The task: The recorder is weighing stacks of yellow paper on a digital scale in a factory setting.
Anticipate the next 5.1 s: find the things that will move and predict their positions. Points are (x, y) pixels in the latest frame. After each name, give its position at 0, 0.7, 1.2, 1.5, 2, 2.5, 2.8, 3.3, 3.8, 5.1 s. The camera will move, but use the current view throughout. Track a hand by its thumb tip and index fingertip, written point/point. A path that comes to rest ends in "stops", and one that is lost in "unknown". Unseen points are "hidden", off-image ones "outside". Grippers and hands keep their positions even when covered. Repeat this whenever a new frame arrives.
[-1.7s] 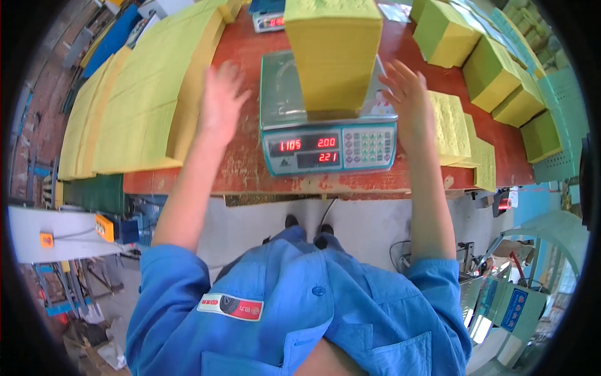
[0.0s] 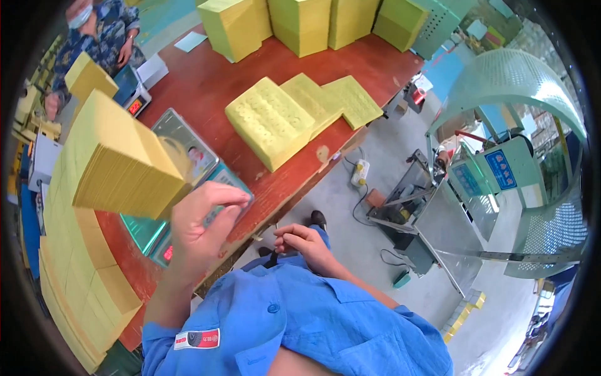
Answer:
tall stack of yellow paper: (127, 160) (127, 160) (127, 160) (127, 160) (127, 160) (127, 160) (127, 160) (127, 160) (127, 160) (146, 176)
thin bunch of yellow sheets: (353, 101) (352, 95) (363, 90) (380, 110) (107, 96) (94, 138) (98, 137) (104, 136) hidden (123, 176)
left hand: (232, 212)/(237, 202) (361, 123)/(359, 118) (367, 111)/(366, 111) (372, 135)/(367, 124) (71, 138)/(86, 142) (75, 153)/(79, 170) (78, 156)/(84, 173) (70, 201)/(81, 199) (84, 285)/(93, 276) (101, 177)/(126, 173)
right hand: (285, 237)/(275, 235) (381, 162)/(371, 160) (393, 130)/(381, 131) (395, 123)/(384, 114) (158, 80)/(150, 68) (99, 122)/(102, 90) (110, 121)/(108, 94) (142, 89)/(139, 87) (196, 103)/(189, 110) (215, 212)/(201, 219)

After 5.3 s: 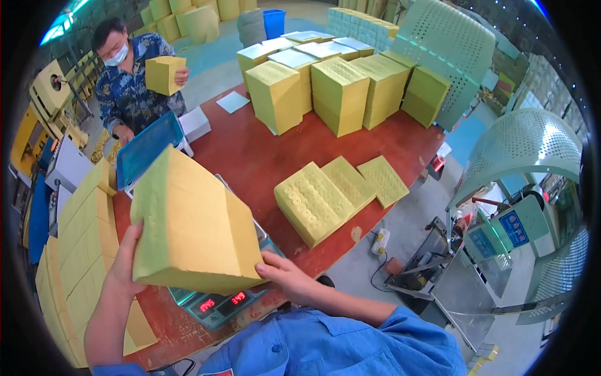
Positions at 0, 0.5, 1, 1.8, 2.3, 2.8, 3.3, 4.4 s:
tall stack of yellow paper: (193, 224) (276, 104) (299, 116) (320, 104) (325, 104) stops
thin bunch of yellow sheets: (152, 216) (243, 96) (288, 107) (312, 100) hidden hidden hidden hidden
block of embossed yellow paper: hidden hidden hidden hidden hidden (126, 329) (139, 332) (179, 234)
left hand: (144, 227)/(159, 215) (237, 97)/(251, 103) (286, 104)/(291, 117) (314, 96)/(312, 110) (319, 93)/(322, 108) (170, 224)/(138, 214) (158, 332)/(130, 316) (176, 266)/(203, 249)
right hand: (257, 259)/(243, 255) (322, 125)/(307, 129) (337, 134)/(331, 136) (329, 77)/(325, 70) (339, 71)/(332, 60) (306, 221)/(293, 221) (226, 356)/(224, 356) (217, 239)/(190, 216)

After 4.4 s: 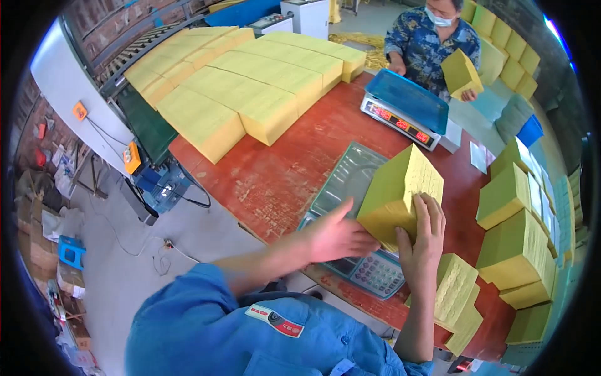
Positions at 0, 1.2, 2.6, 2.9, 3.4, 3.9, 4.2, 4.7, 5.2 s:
block of embossed yellow paper: (401, 196) (389, 211) stops
block of embossed yellow paper: (269, 117) (243, 205) (419, 157) (420, 163) (413, 171) stops
left hand: (350, 195)/(377, 215) (203, 210)/(216, 209) (416, 123)/(407, 134) (414, 132)/(405, 139) (319, 135)/(340, 153) (234, 213)/(248, 219) (244, 216)/(258, 220) (359, 275)/(371, 267) (431, 319)/(443, 311)
right hand: (403, 231)/(419, 199) (242, 213)/(262, 191) (445, 174)/(429, 175) (442, 177)/(427, 179) (442, 234)/(432, 225) (386, 313)/(381, 305) (388, 314)/(382, 307) (371, 317)/(367, 309) (348, 342)/(346, 334)

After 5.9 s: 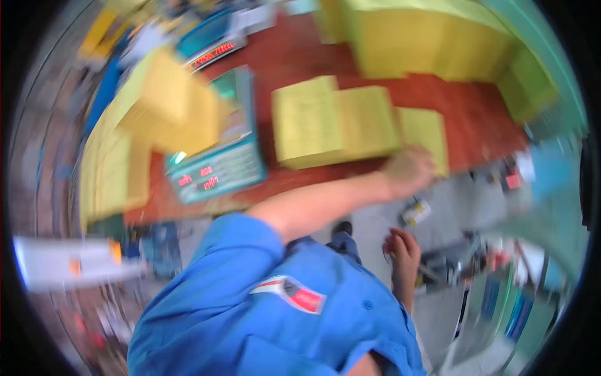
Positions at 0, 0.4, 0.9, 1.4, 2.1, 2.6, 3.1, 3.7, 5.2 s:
thin bunch of yellow sheets: (423, 136) (423, 136) (428, 160) (437, 125) (345, 117) (146, 66) (158, 72) (151, 75) (143, 82)
left hand: (425, 180)/(423, 175) (428, 177)/(425, 173) (421, 184)/(422, 180) (433, 136)/(432, 135) (281, 143)/(300, 138) (125, 80)/(129, 91) (139, 85)/(141, 95) (129, 86)/(139, 98) (166, 68)/(154, 48)
right hand: (396, 236)/(391, 230) (445, 202)/(440, 196) (453, 181)/(444, 176) (465, 177)/(455, 173) (378, 156)/(373, 112) (148, 59)/(159, 36) (166, 65)/(174, 47) (168, 49)/(174, 47) (229, 125)/(221, 124)

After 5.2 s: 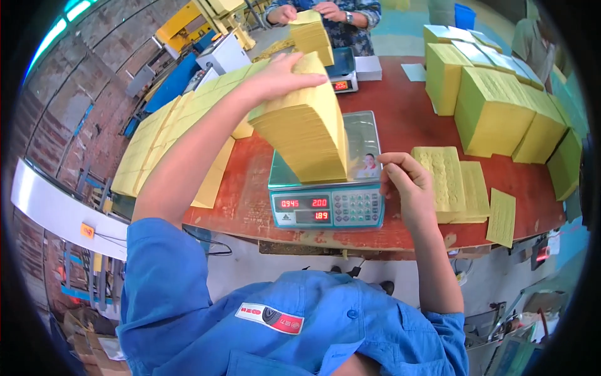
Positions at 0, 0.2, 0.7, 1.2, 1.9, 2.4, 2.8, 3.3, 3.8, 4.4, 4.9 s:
block of embossed yellow paper: (296, 111) (303, 107) (299, 99) (300, 104) (311, 110) (306, 105) stops
thin bunch of yellow sheets: (286, 83) (302, 81) (308, 81) (310, 75) (313, 77) (303, 75) (421, 79) (508, 220) (501, 220) (508, 212) (508, 212)
left hand: (320, 82)/(296, 54) (273, 38)/(273, 38) (275, 120)/(282, 100) (291, 118)/(279, 94) (282, 83)/(278, 80) (279, 76)/(283, 67) (374, 84)/(373, 54) (466, 265)/(479, 254) (428, 216)/(434, 173) (424, 225)/(425, 183) (227, 150)/(226, 149)
right hand: (388, 167)/(377, 163) (383, 131)/(374, 124) (340, 81)/(343, 69) (348, 85)/(350, 70) (343, 90)/(347, 72) (337, 90)/(340, 74) (457, 148)/(453, 118) (515, 238)/(516, 227) (508, 242)/(514, 234) (519, 229)/(523, 218) (306, 274)/(301, 268)

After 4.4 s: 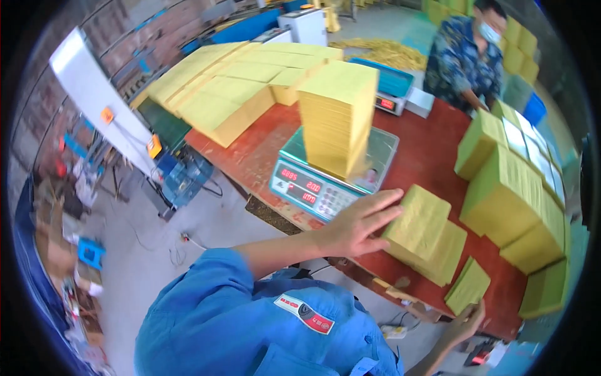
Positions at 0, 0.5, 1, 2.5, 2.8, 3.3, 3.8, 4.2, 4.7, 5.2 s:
short stack of yellow paper: (289, 83) (289, 83) (293, 81) (254, 140) (250, 136) (249, 136) (247, 136) (245, 134) (247, 138) (239, 140)
left hand: (386, 244)/(403, 208) (263, 106)/(263, 105) (291, 96)/(292, 89) (252, 144)/(248, 123) (238, 164)/(250, 143) (238, 160)/(239, 153) (238, 155)/(238, 151) (235, 149)/(235, 146) (242, 160)/(241, 154) (231, 161)/(230, 157)
right hand: (472, 306)/(480, 299) (274, 237)/(273, 231) (263, 230)/(263, 225) unknown

